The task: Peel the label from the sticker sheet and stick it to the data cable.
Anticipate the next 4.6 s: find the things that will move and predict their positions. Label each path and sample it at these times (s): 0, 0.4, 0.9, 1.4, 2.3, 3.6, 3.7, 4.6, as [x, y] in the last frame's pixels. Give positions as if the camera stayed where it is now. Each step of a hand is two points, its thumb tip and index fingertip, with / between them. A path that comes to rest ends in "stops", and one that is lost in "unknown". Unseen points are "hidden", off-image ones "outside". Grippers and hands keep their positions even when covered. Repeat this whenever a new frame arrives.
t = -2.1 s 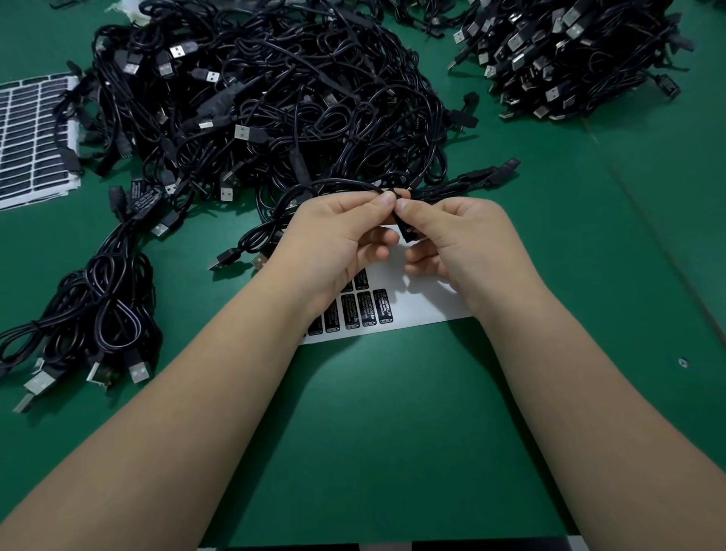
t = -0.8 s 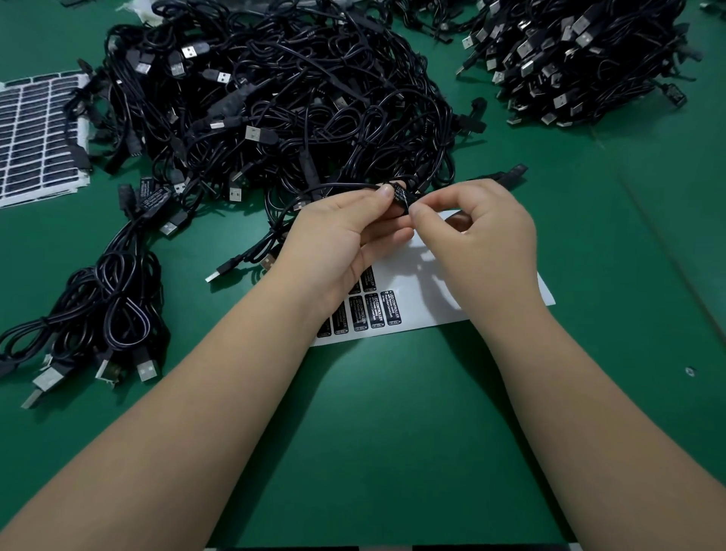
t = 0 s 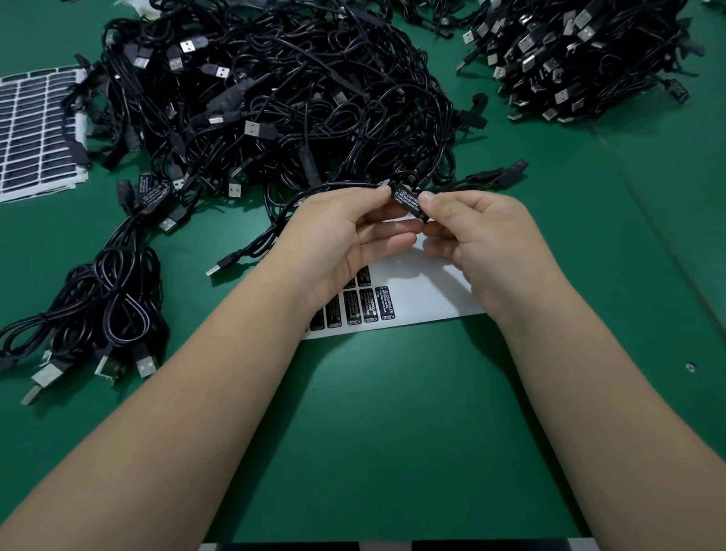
left hand: [389, 191]/[405, 201] [391, 192]/[406, 200] [396, 193]/[408, 203] [399, 198]/[409, 207] [395, 204]/[405, 217] [397, 203]/[404, 219] [397, 201]/[407, 218] [396, 189]/[406, 202]
right hand: [413, 197]/[409, 216] [413, 197]/[408, 212] [418, 194]/[418, 209] [416, 194]/[417, 214] [414, 195]/[419, 218] [415, 197]/[418, 222] [415, 197]/[418, 222] [407, 201]/[411, 186]

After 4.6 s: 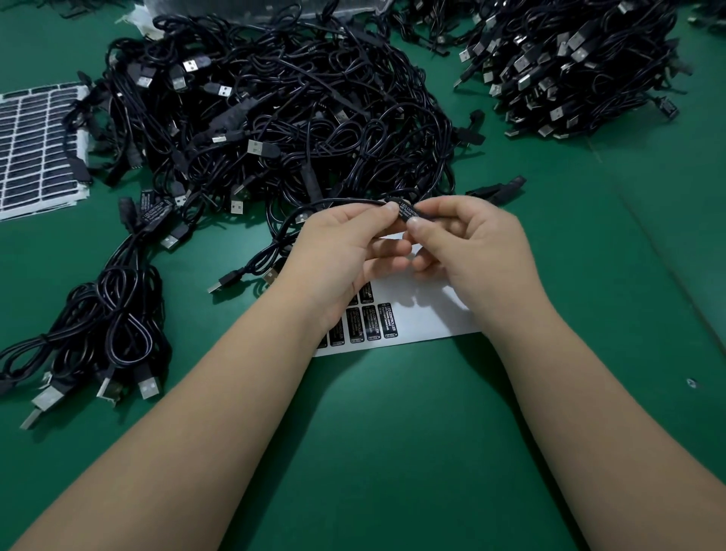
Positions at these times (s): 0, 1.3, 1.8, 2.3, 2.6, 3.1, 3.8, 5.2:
black USB data cable: [288, 225] [293, 212] [290, 212] [304, 219] [305, 220] [290, 224] [294, 235] [289, 231]
small black printed label: [406, 211] [409, 209] [402, 205] [423, 205] [420, 206] [414, 202] [417, 203] [409, 202]
left hand: [398, 206]/[409, 220] [397, 205]/[417, 199] [393, 201]/[412, 190] [422, 213]/[430, 185] [422, 214]/[426, 187] [403, 207]/[407, 204] [406, 212]/[409, 208] [395, 208]/[399, 207]
right hand: [409, 219]/[413, 204] [402, 215]/[404, 209] [402, 211]/[405, 196] [426, 204]/[421, 219] [425, 206]/[430, 218] [426, 202]/[429, 210] [433, 204]/[436, 218] [447, 178]/[429, 204]

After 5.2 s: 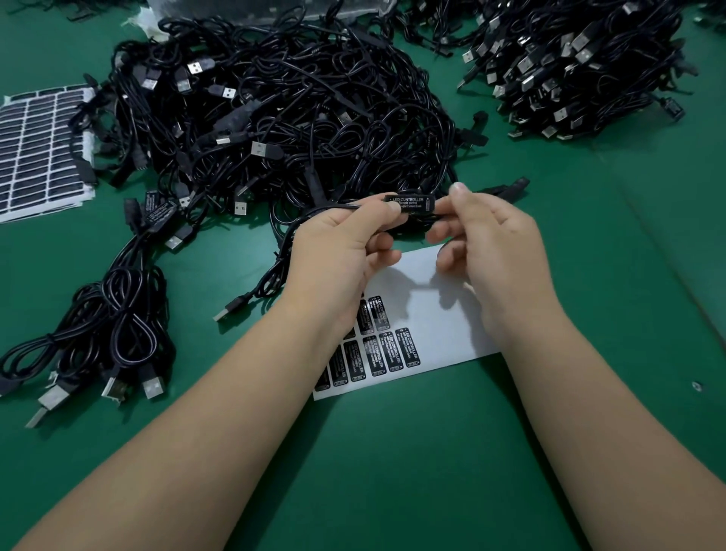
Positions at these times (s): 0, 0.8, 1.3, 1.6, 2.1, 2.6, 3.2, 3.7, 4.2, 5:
black USB data cable: [292, 232] [297, 233] [293, 235] [291, 237] [295, 229] [287, 245] [313, 229] [121, 317] [81, 308] [81, 308]
small black printed label: [412, 203] [400, 203] [402, 206] [401, 215] [403, 212] [413, 208] [401, 224] hidden hidden hidden
left hand: [397, 210]/[402, 208] [414, 205]/[407, 226] [409, 209]/[411, 235] [388, 203]/[404, 231] [398, 206]/[414, 200] [380, 218]/[395, 247] [374, 215]/[346, 267] [152, 247]/[108, 246] [390, 216]/[388, 191] [367, 238]/[363, 191]
right hand: [450, 180]/[432, 206] [428, 200]/[410, 244] [420, 206]/[408, 239] [412, 206]/[406, 243] [414, 207]/[407, 207] [423, 220]/[419, 203] [409, 219]/[412, 242] [423, 224]/[401, 230] [473, 201]/[464, 201] [438, 218]/[427, 202]

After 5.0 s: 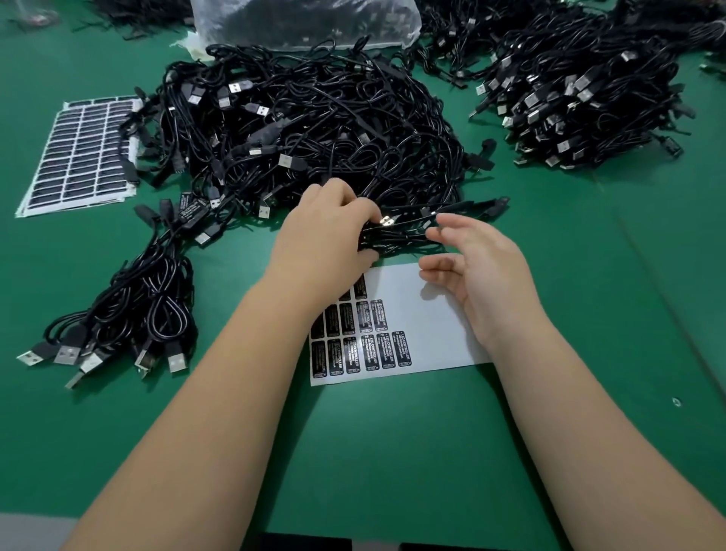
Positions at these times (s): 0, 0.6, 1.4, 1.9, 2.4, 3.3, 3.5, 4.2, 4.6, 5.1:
white sticker sheet with black labels: [427, 318] [427, 318] [427, 318] [427, 318] [458, 321] [426, 281] [431, 267] [429, 264] [434, 269] [419, 255]
black USB data cable: hidden [331, 194] [359, 161] [392, 258] [280, 347] [278, 318] [282, 318] [299, 323] [298, 325] [294, 329]
small black printed label: [379, 315] [379, 315] [379, 315] [379, 315] [379, 315] [379, 315] [379, 315] [412, 250] [413, 256] [455, 229]
left hand: [376, 246]/[376, 203] [322, 178]/[293, 164] [377, 187]/[365, 190] [379, 183]/[382, 201] [377, 218]/[364, 244] [380, 219]/[337, 199] [376, 234]/[384, 222] [391, 209]/[412, 226] [394, 212]/[415, 224] [365, 187]/[381, 230]
right hand: [442, 232]/[433, 217] [422, 244]/[411, 238] [431, 224]/[409, 237] [403, 254]/[397, 246] [386, 290]/[396, 251] [442, 226]/[436, 218] [452, 224]/[451, 198] [419, 240]/[416, 227] [414, 247]/[412, 235] [455, 226]/[460, 229]

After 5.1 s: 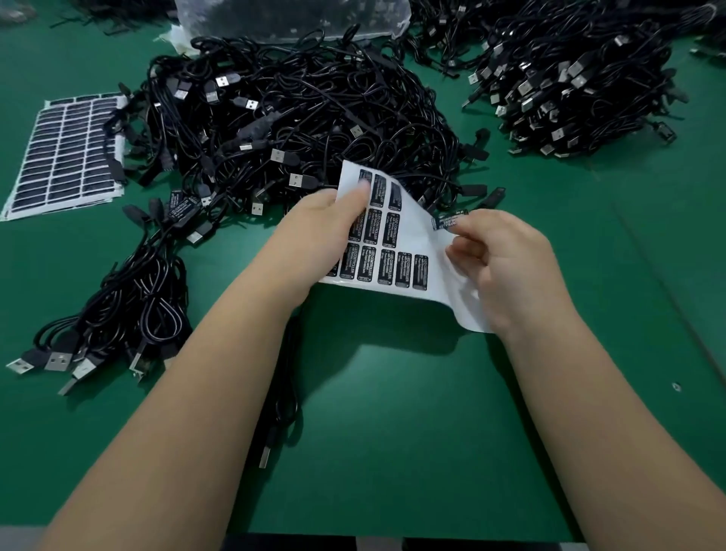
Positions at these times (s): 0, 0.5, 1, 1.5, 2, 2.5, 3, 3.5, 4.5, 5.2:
white sticker sheet with black labels: [417, 248] [412, 263] stops
black USB data cable: [292, 327] [314, 324] [313, 316] [314, 319] [315, 320] [317, 315] [322, 311] [323, 312] [295, 316] [291, 308]
small black printed label: [453, 220] [481, 191] [451, 203] [422, 218] [421, 221] [445, 204] [440, 223] [427, 231] [455, 219] [406, 243]
left hand: [360, 180]/[377, 223] [397, 224]/[417, 245] [402, 242]/[409, 217] [411, 242]/[411, 216] [411, 237]/[411, 208] [411, 231]/[412, 208] [391, 205]/[392, 215] [410, 231]/[400, 215] [386, 251]/[415, 243] [395, 259]/[413, 234]
right hand: [452, 218]/[457, 220] [484, 197]/[489, 204] [465, 202]/[460, 208] [427, 213]/[431, 221] [425, 216]/[432, 221] [453, 201]/[459, 206] [428, 230]/[447, 224] [418, 242]/[425, 209] [447, 218]/[446, 220] [405, 242]/[395, 257]

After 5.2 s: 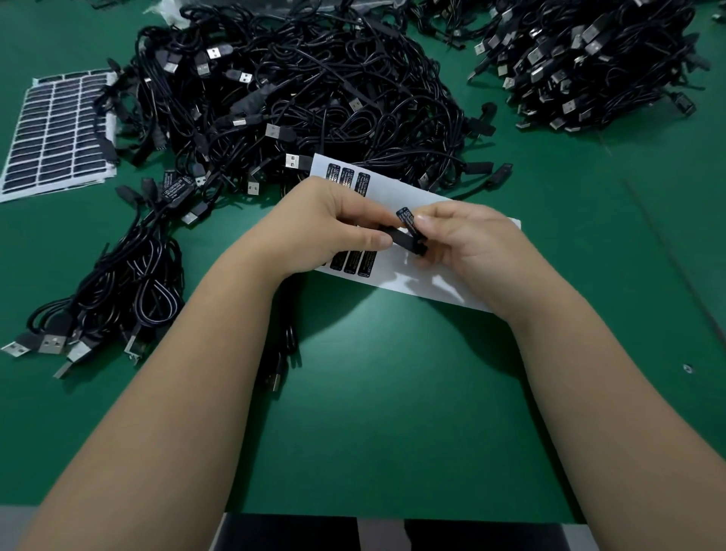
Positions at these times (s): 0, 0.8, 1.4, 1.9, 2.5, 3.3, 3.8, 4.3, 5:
black USB data cable: [289, 290] [290, 283] [290, 285] [299, 287] [312, 292] [315, 284] stops
small black printed label: [408, 222] [402, 246] [403, 248] [409, 232] [418, 218] [415, 221] [412, 225] stops
left hand: [396, 239]/[415, 211] [391, 254]/[405, 229] [391, 259]/[408, 231] [402, 241]/[414, 186] [412, 224]/[411, 162] [403, 232]/[416, 207] [403, 235]/[419, 209] [408, 236]/[420, 211] [407, 240]/[422, 215]
right hand: [407, 221]/[397, 237] [402, 239]/[400, 254] [406, 245]/[407, 263] [418, 232]/[420, 252] [417, 204]/[423, 224] [412, 210]/[414, 226] [410, 215]/[416, 235] [410, 221]/[415, 238] [407, 222]/[414, 239]

